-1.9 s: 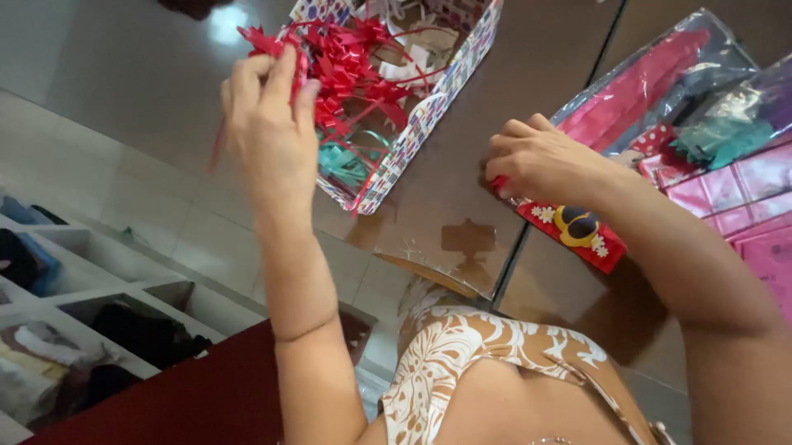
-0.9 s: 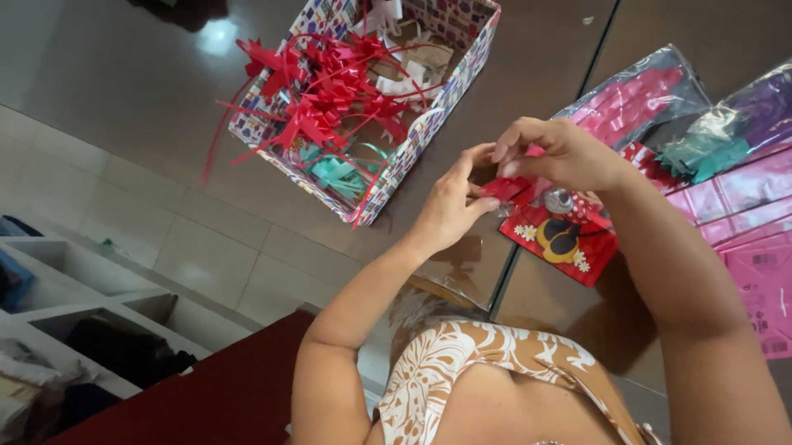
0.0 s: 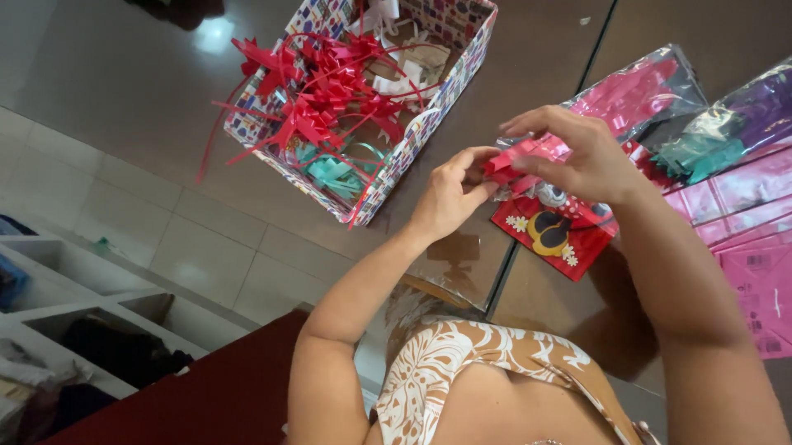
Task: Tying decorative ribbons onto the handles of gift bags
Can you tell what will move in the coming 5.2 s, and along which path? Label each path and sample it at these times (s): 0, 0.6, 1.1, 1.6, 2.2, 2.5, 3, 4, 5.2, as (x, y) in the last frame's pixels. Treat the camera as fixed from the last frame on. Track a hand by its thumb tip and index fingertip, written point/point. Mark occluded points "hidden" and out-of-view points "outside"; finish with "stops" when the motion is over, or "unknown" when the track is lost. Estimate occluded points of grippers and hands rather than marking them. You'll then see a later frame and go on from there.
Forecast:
clear plastic pack of red ribbons: (604, 116) (606, 115) (604, 115) (605, 117) (605, 116) (600, 120) (655, 105) stops
red pull bow ribbon: hidden hidden hidden hidden (518, 166) (516, 184) outside (688, 181) (692, 220)
left hand: (496, 187)/(500, 150) (511, 182)/(512, 148) (504, 168)/(507, 150) (516, 170)/(516, 165) (505, 179)/(520, 134) (517, 172)/(523, 147) (542, 118)/(562, 99) (681, 186)/(711, 183) (673, 238)/(694, 237)
right hand: (508, 168)/(507, 133) (534, 140)/(538, 138) (555, 124)/(556, 118) (540, 137)/(546, 128) (517, 159)/(518, 151) (519, 215)/(512, 201) (742, 180)/(783, 149) (694, 140)/(716, 117) outside

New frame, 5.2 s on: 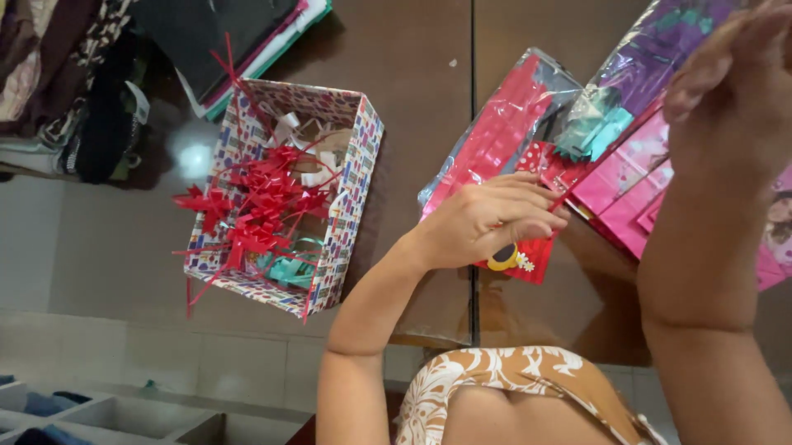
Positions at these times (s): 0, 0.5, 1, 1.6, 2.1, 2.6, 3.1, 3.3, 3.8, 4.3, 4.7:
red pull bow ribbon: (559, 204) (543, 189) (524, 155) (498, 162) (500, 161) (497, 156) (491, 153) (514, 159) (489, 165) (493, 144) (471, 141)
left hand: (542, 228)/(563, 219) (509, 176)/(560, 195) (505, 159)/(536, 166) (513, 168)/(489, 145) (513, 168)/(494, 148) (509, 161)/(495, 142) (520, 177)/(524, 170) (515, 201)/(531, 199) (492, 148)/(499, 133) (489, 158)/(492, 139) (478, 147)/(483, 132)
right hand: (773, 10)/(736, 42) (612, 21)/outside (518, 133)/(519, 129) (509, 141)/(533, 134) (518, 146)/(531, 127) (518, 131)/(541, 101) (512, 120)/(558, 92) (492, 138)/(530, 105) (517, 121)/(569, 89) (511, 130)/(513, 124) (485, 164)/(478, 158)

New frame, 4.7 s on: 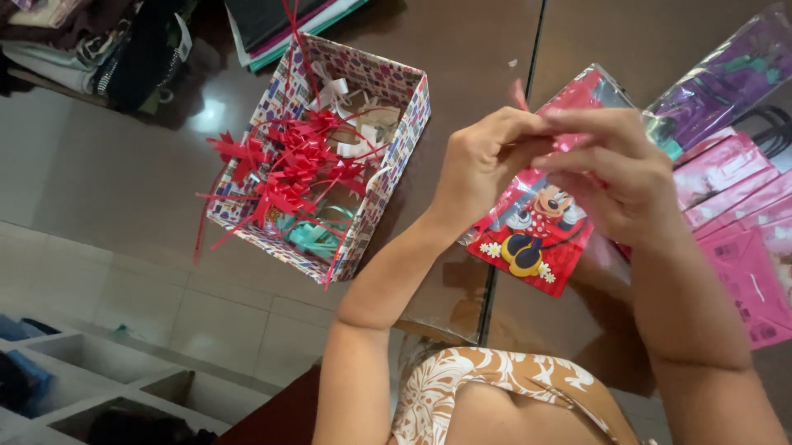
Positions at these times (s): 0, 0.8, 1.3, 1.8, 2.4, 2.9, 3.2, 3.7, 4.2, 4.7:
clear plastic pack of red ribbons: (532, 173) (532, 173) (532, 173) (532, 173) (525, 147) (533, 146) (528, 146) stops
red pull bow ribbon: (542, 138) (549, 136) (440, 217) (248, 155) (221, 152) (230, 131) (263, 165) (269, 165) (277, 163) (297, 150)
left hand: (545, 146)/(557, 131) (540, 152)/(553, 118) (299, 332)/(321, 334) (294, 177)/(275, 162) (276, 187)/(184, 171) (276, 169)/(218, 143) (247, 184)/(225, 165) (241, 175)/(233, 215) (262, 178)/(255, 174) (293, 175)/(281, 133)
right hand: (552, 163)/(547, 156) (554, 134)/(559, 134) (476, 182)/(491, 178) (519, 334)/(509, 318) (454, 226)/(447, 226) (461, 213)/(464, 210) stops

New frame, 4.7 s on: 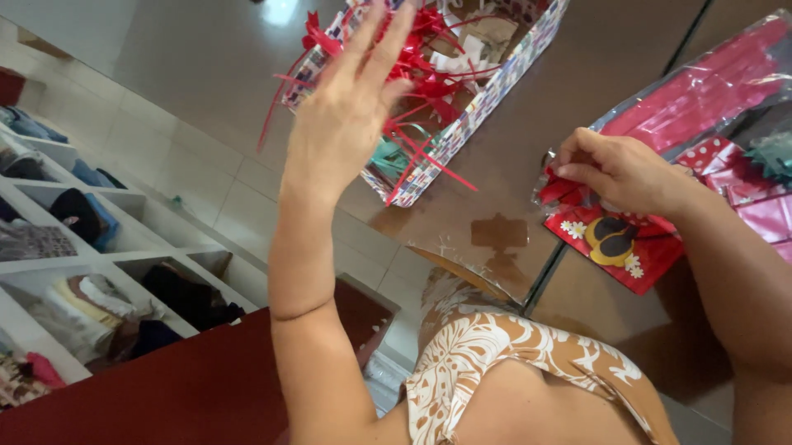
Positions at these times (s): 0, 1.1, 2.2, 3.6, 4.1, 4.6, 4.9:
clear plastic pack of red ribbons: (674, 105) (670, 116) outside stops
red pull bow ribbon: (559, 185) (782, 229) outside (791, 214) (713, 251) (767, 198) (734, 140)
left hand: (392, 74)/(395, 13) (553, 154)/(562, 150) (754, 201)/outside (772, 234)/outside (766, 226)/(760, 237) (782, 176)/(779, 193) (764, 149)/(771, 153)
right hand: (563, 170)/(564, 166) outside outside outside outside outside (764, 107)/(747, 97)

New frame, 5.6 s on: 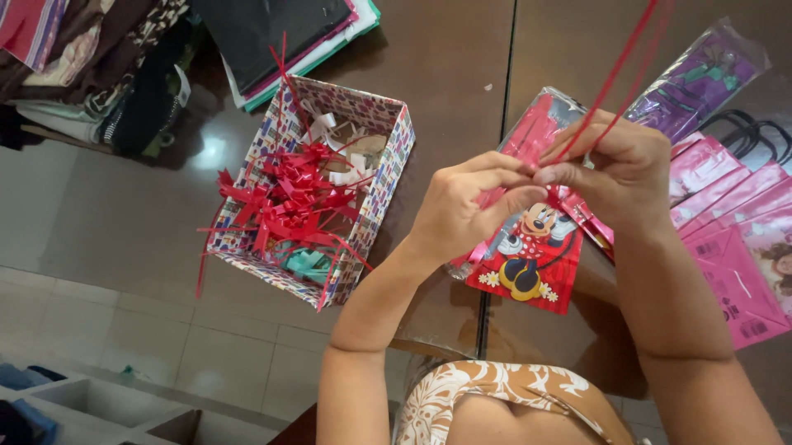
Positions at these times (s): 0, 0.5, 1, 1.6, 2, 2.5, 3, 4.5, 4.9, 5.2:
clear plastic pack of red ribbons: (522, 146) (522, 146) (522, 146) (522, 146) (522, 146) (522, 146) (522, 146) (522, 146) (481, 183) (487, 173)
red pull bow ribbon: (526, 183) (540, 176) (535, 199) (528, 174) (530, 170) (513, 146) (519, 127) (278, 196) stops
left hand: (537, 195)/(539, 185) (532, 186)/(537, 168) (543, 214)/(565, 218) (531, 189)/(534, 175) (523, 181)/(534, 170) (512, 163)/(516, 141) (498, 158)/(519, 118) (175, 192)/(183, 179) (345, 206)/(331, 182) (452, 271)/(447, 237)
right hand: (530, 176)/(551, 165) (548, 160)/(559, 158) (505, 174)/(518, 172) (531, 171)/(543, 157) (529, 157)/(528, 157) (572, 162)/(534, 144) (517, 144)/(525, 137) (481, 196)/(475, 170) (471, 254)/(463, 248) (468, 260)/(460, 244)

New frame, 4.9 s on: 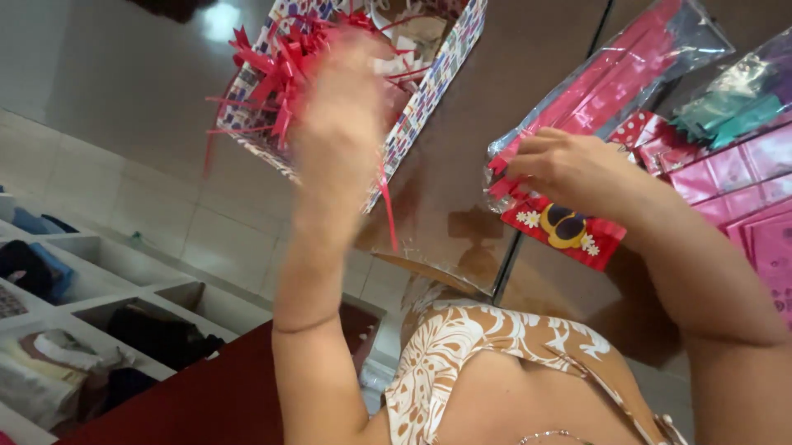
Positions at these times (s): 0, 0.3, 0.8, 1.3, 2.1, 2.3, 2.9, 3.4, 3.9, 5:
clear plastic pack of red ribbons: (606, 93) (609, 88) (606, 85) (607, 83) (602, 77) (602, 74) (606, 73) stops
left hand: (392, 99)/(382, 61) (490, 203)/(497, 163) (494, 197)/(487, 184) (495, 194)/(486, 189) (494, 186)/(504, 182) (495, 187)/(498, 190) (495, 188)/(509, 175) (499, 179)/(502, 175) (509, 188)/(517, 173) (501, 177)/(502, 169)
right hand: (521, 188)/(513, 180) (512, 194)/(508, 174) (521, 186)/(528, 173) (514, 189)/(517, 177) (525, 175)/(523, 167) (516, 186)/(514, 171) (526, 168)/(533, 167) (515, 173)/(515, 172) (521, 178)/(525, 178) (524, 169)/(525, 161)

